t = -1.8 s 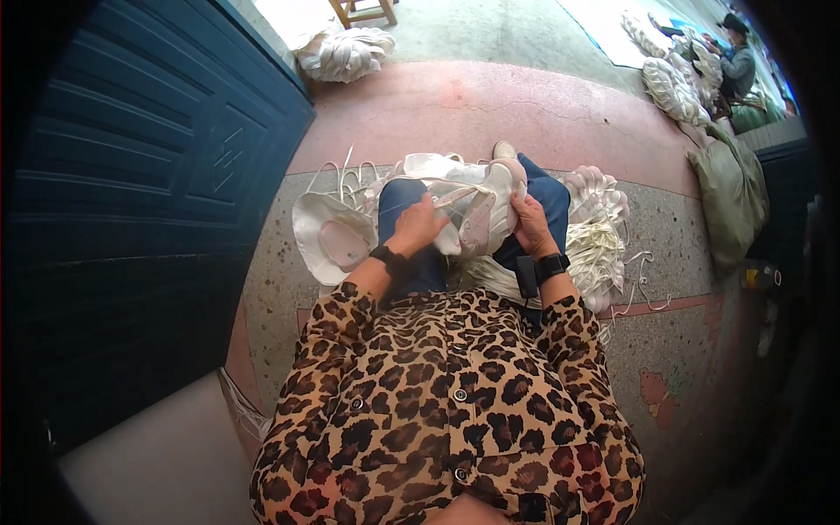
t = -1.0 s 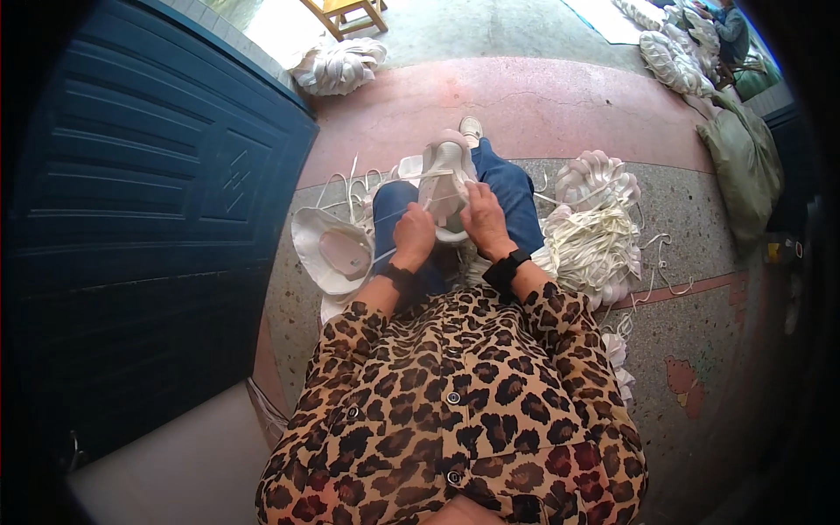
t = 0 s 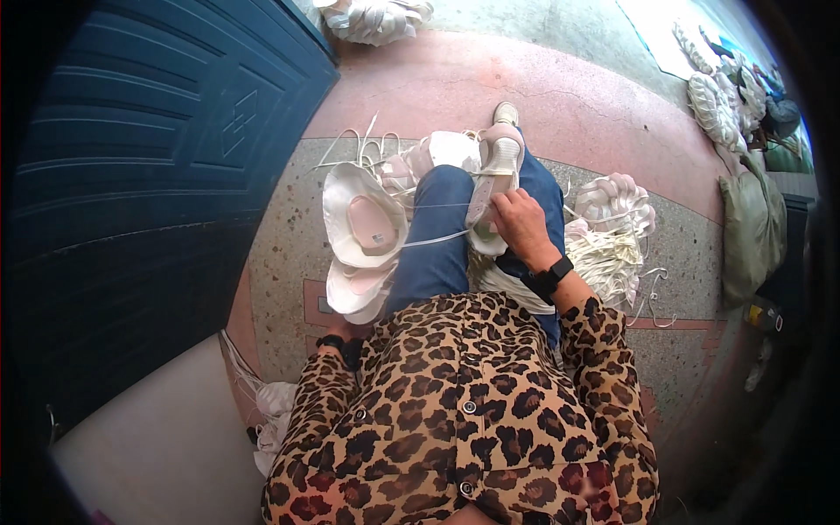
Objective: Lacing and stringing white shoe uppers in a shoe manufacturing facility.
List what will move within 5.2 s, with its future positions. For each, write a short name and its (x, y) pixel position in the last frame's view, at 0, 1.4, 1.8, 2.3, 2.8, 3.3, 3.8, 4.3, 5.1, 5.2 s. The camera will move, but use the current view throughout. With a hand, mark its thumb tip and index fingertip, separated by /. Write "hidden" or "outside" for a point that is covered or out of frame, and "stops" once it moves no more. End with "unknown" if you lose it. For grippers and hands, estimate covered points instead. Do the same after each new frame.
flat white shoelace: hidden (479, 177) hidden hidden hidden (476, 169) (481, 169) (513, 189) (554, 208) (578, 240)
strung bunch of white shoe uppers: (365, 239) (367, 239) (366, 185) (360, 175) (370, 178) (371, 209) stops
left hand: (361, 303)/(368, 309) (328, 294)/(323, 292) (284, 134)/(282, 127) (351, 197)/(321, 178) (326, 150)/(310, 134) (461, 184)/(466, 173) (471, 184)/(469, 185) (513, 238)/(514, 234) (150, 74)/(184, 0) unknown
right hand: (500, 211)/(498, 204) (490, 197)/(487, 188) (496, 177)/(495, 172) (488, 164)/(498, 166) (482, 162)/(492, 163) (489, 160)/(496, 160) (494, 166)/(501, 167) (509, 182)/(504, 169) (705, 263)/(697, 252) (774, 280)/(770, 256)

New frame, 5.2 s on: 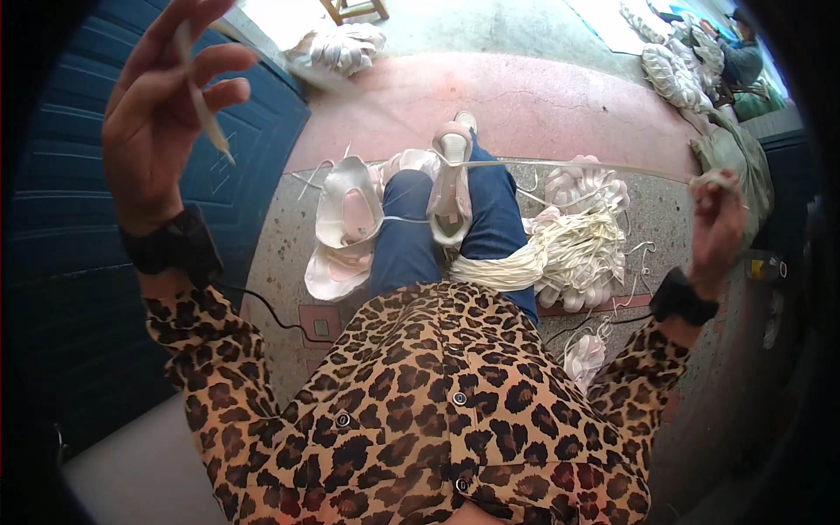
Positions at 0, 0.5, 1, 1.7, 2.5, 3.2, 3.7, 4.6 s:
flat white shoelace: (469, 164) (529, 155) (478, 158) (494, 185) (463, 91) (484, 166) (505, 147) (529, 194)

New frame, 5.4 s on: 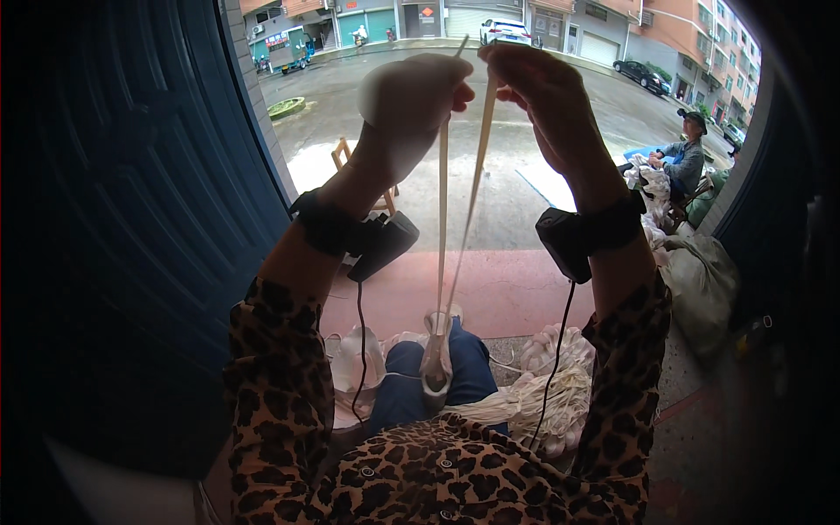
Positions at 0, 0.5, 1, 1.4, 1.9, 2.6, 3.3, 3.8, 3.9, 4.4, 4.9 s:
white and pink shoe upper: (437, 358) (437, 358) (437, 358) (437, 358) (438, 353) (439, 349) (440, 349) (441, 338) (443, 343) (434, 355) (436, 350)
flat white shoelace: (444, 276) (418, 302) (446, 316) (449, 332) (446, 336) (445, 333) (448, 332) (456, 328) (464, 331) (483, 343) (454, 333)
left hand: (463, 84)/(470, 78) (440, 79)/(437, 83) (319, 123)/(325, 122) (365, 313)/(368, 316) (438, 341)/(440, 346) (434, 335)/(438, 339) (446, 344)/(438, 344) (450, 337)/(443, 349) (457, 318)/(451, 329) (445, 326)/(437, 327) (434, 322)/(431, 327)
right hand: (500, 62)/(483, 52) (453, 55)/(438, 47) (614, 118)/(604, 119) (523, 318)/(522, 320) (453, 341)/(454, 343) (446, 339)/(453, 341) (452, 346)/(452, 344) (443, 356)/(441, 351) (452, 348)/(451, 349) (730, 334)/(721, 328) (489, 328)/(483, 331)

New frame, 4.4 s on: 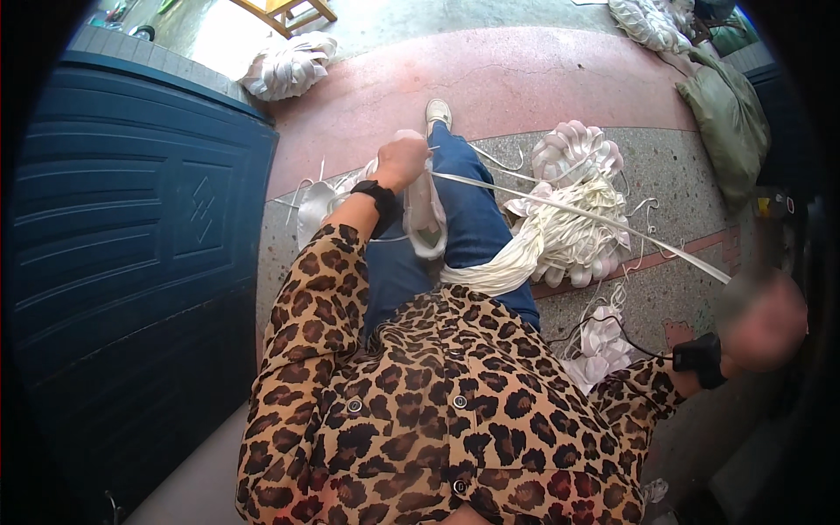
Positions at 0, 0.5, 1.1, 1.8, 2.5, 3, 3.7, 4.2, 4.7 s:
white and pink shoe upper: (421, 198) (421, 196) (422, 200) (416, 194) (414, 195) (418, 194) (416, 198) (419, 195) (413, 178)
flat white shoelace: (486, 185) (441, 175) (462, 182) (406, 175) (414, 173) (406, 171) (405, 175) (411, 175) (423, 175)
left hand: (427, 156)/(417, 157) (410, 160)/(409, 163) (433, 167)/(424, 167) (399, 185)/(398, 187) (406, 184)/(399, 184) (407, 190)/(406, 179) (401, 194)/(408, 179) (398, 192)/(397, 179) (436, 204)/(442, 191)
right hand: (800, 309)/(797, 295) (491, 165)/(483, 166) (431, 203)/(442, 208) (418, 189)/(419, 192) (417, 189)/(407, 183) (418, 179)/(416, 175) (416, 186)/(423, 183) (426, 198)/(430, 197) (455, 188)/(458, 209)

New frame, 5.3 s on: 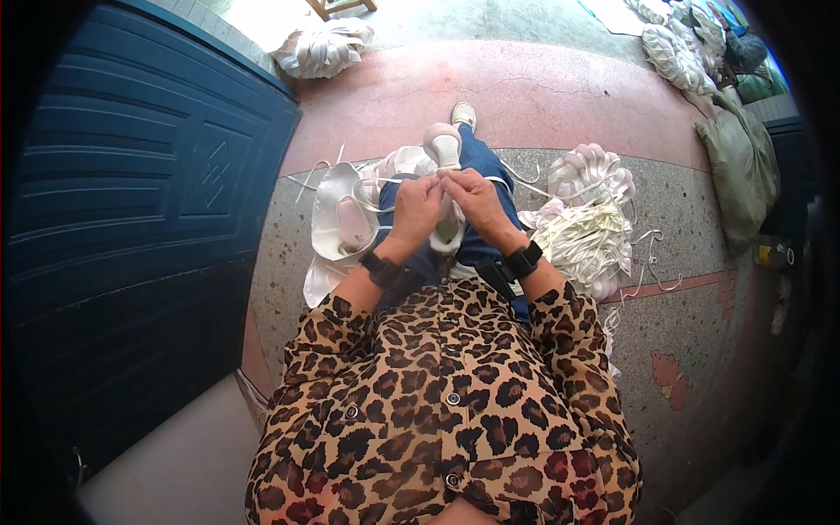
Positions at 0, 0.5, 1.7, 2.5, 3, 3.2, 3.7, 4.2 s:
flat white shoelace: (442, 173) (434, 174) hidden (487, 190) (464, 179) (461, 176) stops
left hand: (441, 186)/(440, 185) (396, 180)/(404, 171) (461, 162)/(452, 153) (378, 87)/(385, 112) (298, 147)/(300, 152) (425, 181)/(428, 186) (432, 188)/(428, 188) (438, 191)/(436, 191)
right hand: (446, 183)/(440, 177) (472, 184)/(461, 183) unknown

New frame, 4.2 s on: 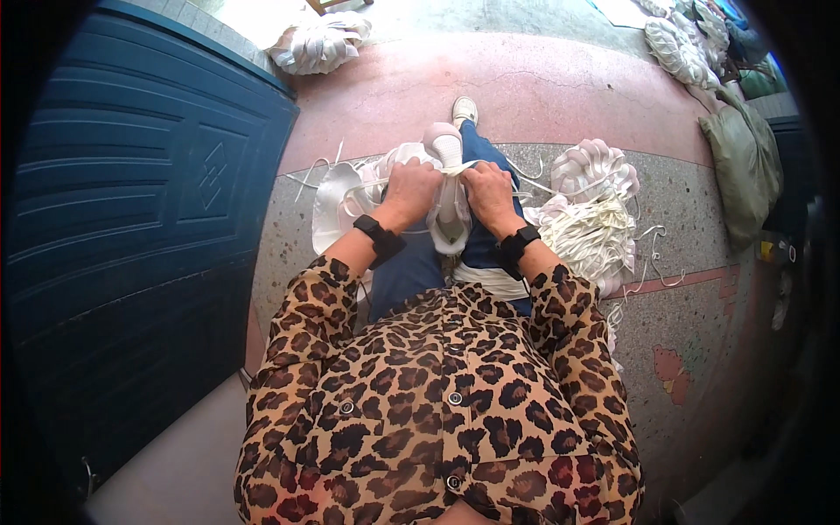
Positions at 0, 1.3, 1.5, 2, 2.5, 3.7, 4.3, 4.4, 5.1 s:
flat white shoelace: (453, 169) (451, 166) (461, 167) (529, 184) (480, 183) (486, 170) (512, 181) (519, 184) (451, 178)
left hand: (434, 185)/(432, 185) (435, 185)/(437, 179) (458, 151)/(466, 142) (453, 153)/(468, 144) (444, 149)/(457, 143) (424, 173)/(422, 167) (464, 160)/(467, 155) (472, 176)/(478, 172) (285, 145)/(283, 151)
right hand: (466, 182)/(464, 181) (463, 181)/(463, 177) (465, 188)/(462, 184) (812, 243)/(812, 234) (600, 143)/(597, 159) (701, 161)/(702, 186) unknown

